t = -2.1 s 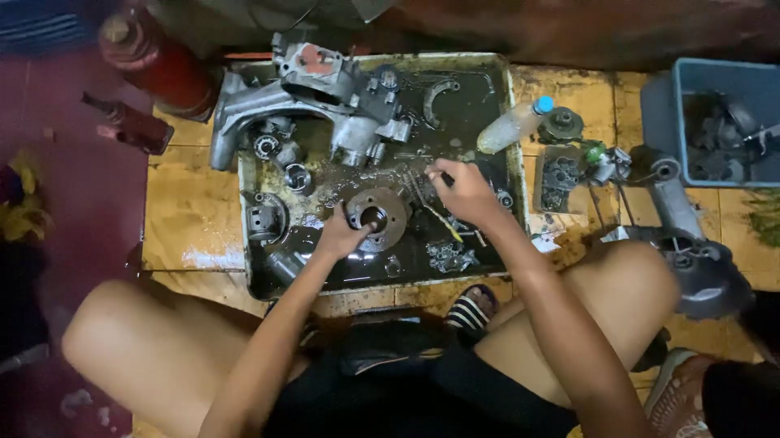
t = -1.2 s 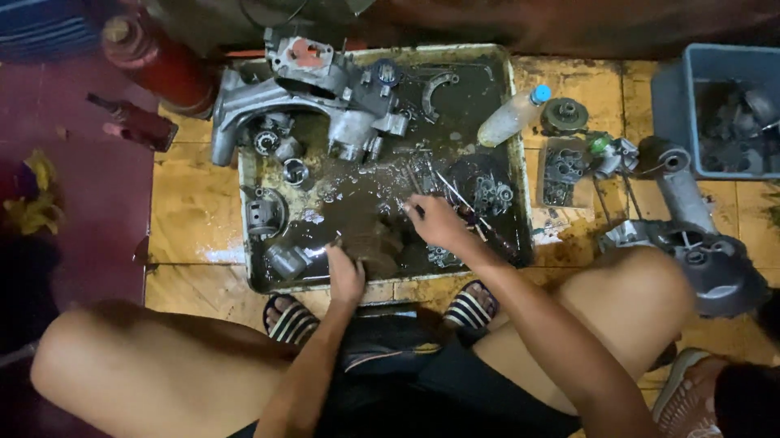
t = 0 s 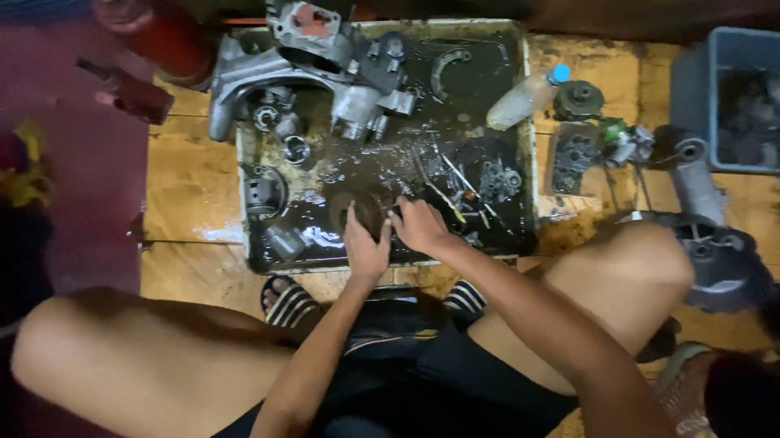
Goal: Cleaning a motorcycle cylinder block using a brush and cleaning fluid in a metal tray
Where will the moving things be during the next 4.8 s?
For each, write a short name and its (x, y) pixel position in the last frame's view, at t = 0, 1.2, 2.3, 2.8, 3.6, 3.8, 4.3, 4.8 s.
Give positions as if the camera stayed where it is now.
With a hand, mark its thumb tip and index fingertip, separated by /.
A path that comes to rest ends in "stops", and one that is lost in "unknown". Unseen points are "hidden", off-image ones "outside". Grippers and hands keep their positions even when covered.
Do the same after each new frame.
finned motorcycle cylinder block: (362, 215) (347, 203) (360, 205) stops
paintbrush with yellow band: (396, 212) (367, 211) (402, 206) (396, 215) (428, 206) (431, 222) (448, 242) (452, 250)
left hand: (389, 221)/(353, 203) (327, 186)/(313, 187) (343, 185)/(346, 195) (345, 181)/(333, 186) (340, 176)/(337, 183) (340, 176)/(341, 187) (341, 176)/(340, 185) (345, 177)/(330, 184)
right hand: (394, 216)/(401, 213) (379, 221)/(371, 216) (404, 213)/(397, 211) (398, 223)/(394, 225) (436, 227)/(432, 216) (448, 237)/(445, 216) (486, 247)/(486, 243) (467, 247)/(473, 231)

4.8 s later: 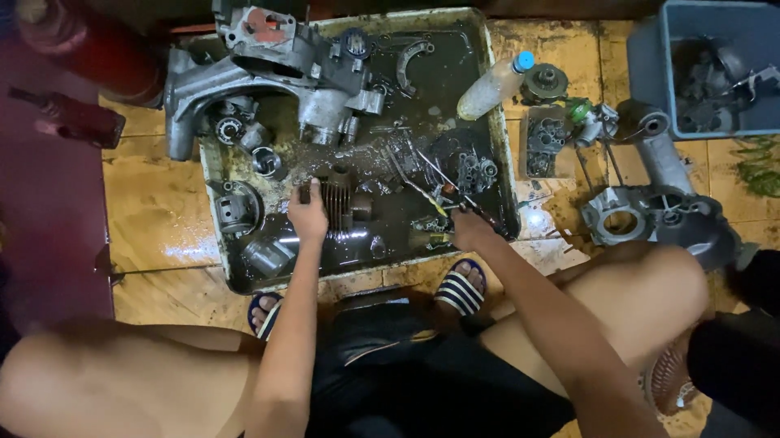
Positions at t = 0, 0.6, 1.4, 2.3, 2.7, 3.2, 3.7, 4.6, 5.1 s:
plastic bottle with blue cap: (494, 88) (494, 89) (471, 148) (447, 181) (411, 197) (447, 207) (424, 193) (419, 215) (410, 212)
right hand: (451, 234)/(455, 217) (463, 89)/(523, 86) (464, 123)/(490, 130) (457, 160)/(450, 159) (392, 179)/(425, 171) (442, 214)/(432, 194) (415, 205)/(409, 175) (408, 230)/(398, 195) (401, 226)/(398, 198)

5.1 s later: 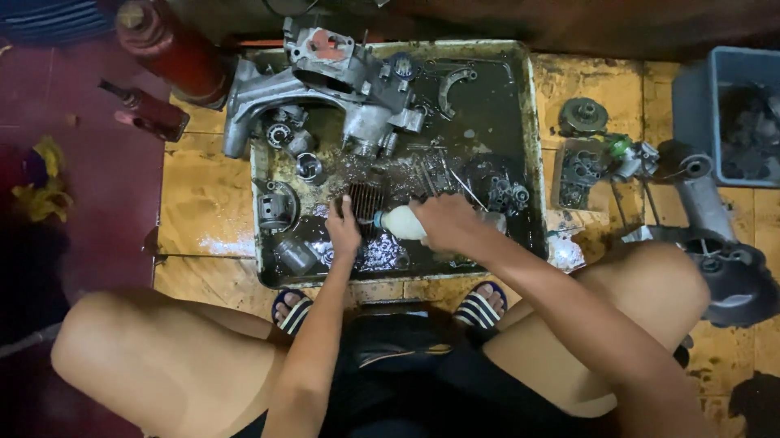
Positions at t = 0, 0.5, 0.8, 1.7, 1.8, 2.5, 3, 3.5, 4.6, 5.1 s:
plastic bottle with blue cap: (436, 223) (440, 226) (440, 228) (451, 204) (457, 224) (445, 215) (443, 213) (440, 206) (456, 221) (450, 218)
left hand: (344, 197)/(351, 201) (356, 196)/(347, 199) (353, 198)/(339, 206) (346, 200)/(336, 208) (346, 198)/(336, 208) (345, 195)/(335, 204) (347, 198)/(343, 205) (352, 193)/(340, 203) (370, 193)/(350, 198) (359, 201)/(355, 197)
right hand: (426, 240)/(426, 214) (431, 241)/(426, 217) (432, 245)/(429, 225) (437, 225)/(436, 200) (443, 238)/(441, 212) (433, 229)/(430, 198) (432, 228)/(427, 200) (429, 218)/(425, 191) (442, 230)/(435, 206) (434, 230)/(432, 206)

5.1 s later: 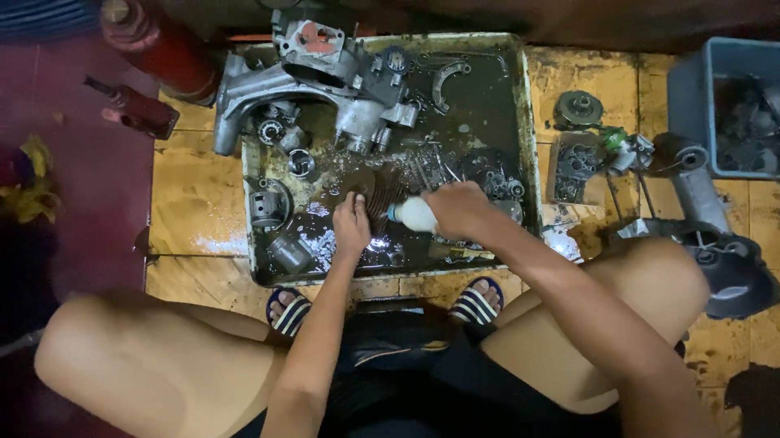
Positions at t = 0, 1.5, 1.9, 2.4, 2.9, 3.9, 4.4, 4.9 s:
plastic bottle with blue cap: (452, 214) (447, 193) (450, 196) (464, 205) (457, 206) (451, 215) (446, 219) (439, 243)
left hand: (359, 196)/(356, 193) (362, 199)/(357, 200) (363, 199)/(355, 204) (362, 205)/(357, 207) stops
right hand: (436, 226)/(433, 202) (425, 206)/(428, 189) (433, 204)/(434, 194) (447, 205)/(446, 204) (453, 229)/(437, 192) (446, 234)/(433, 192) (435, 241)/(438, 224) (428, 259)/(427, 236)

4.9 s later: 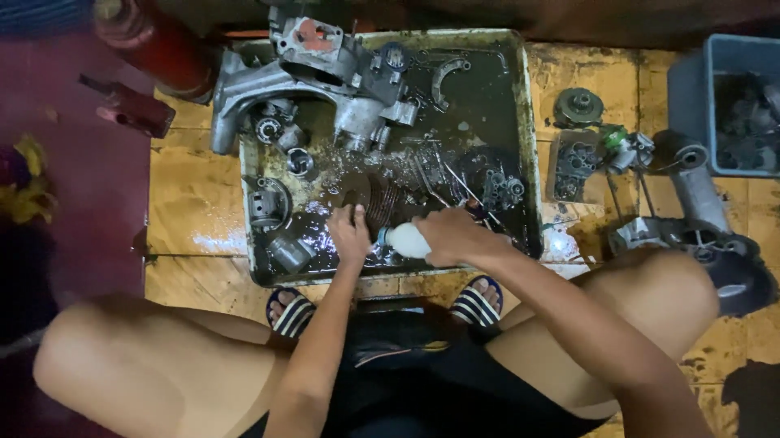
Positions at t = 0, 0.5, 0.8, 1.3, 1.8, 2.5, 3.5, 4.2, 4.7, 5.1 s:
paintbrush with yellow band: (467, 254) (467, 254) (467, 254) (467, 254) (467, 254) (452, 245) (408, 194) (405, 227) (426, 181) (403, 227)
plastic bottle with blue cap: (441, 242) (458, 187) (484, 140) (515, 124) (510, 120) (505, 108) stops
left hand: (359, 206)/(353, 209) (368, 203)/(352, 203) (387, 201)/(356, 197) (389, 208)/(368, 211) (391, 208)/(372, 211) (370, 191)/(350, 193) (361, 195)/(352, 205) stops
right hand: (429, 258)/(428, 235) (448, 205)/(447, 176) (464, 149)/(478, 121) (496, 133)/(528, 111) (491, 134)/(525, 116) (447, 254)/(463, 227) (423, 208)/(419, 199) (420, 233)/(415, 235) (437, 195)/(431, 191) (424, 231)/(415, 231)

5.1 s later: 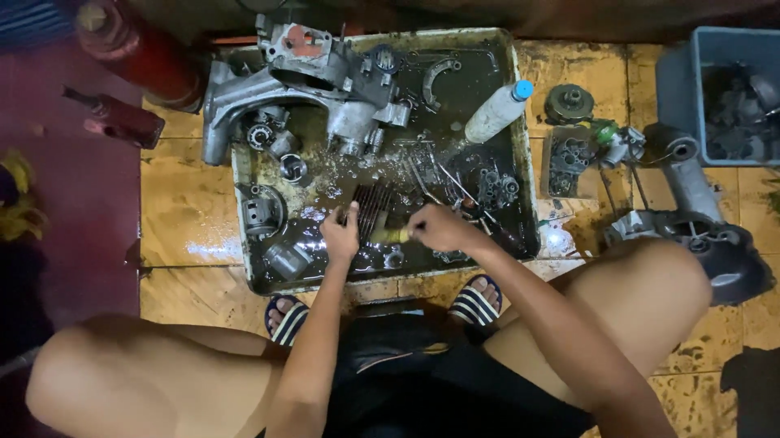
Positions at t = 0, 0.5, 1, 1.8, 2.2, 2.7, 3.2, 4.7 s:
paintbrush with yellow band: (396, 235) (412, 215) (413, 226) (416, 223) (424, 217) (408, 203) (399, 235) (420, 216)
right hand: (419, 235)/(409, 235) (426, 220)/(420, 224) (434, 236)/(432, 239) (430, 229)/(426, 227) (431, 219)/(436, 224) (426, 216)/(419, 215) (419, 237)/(413, 242) (424, 223)/(427, 220)

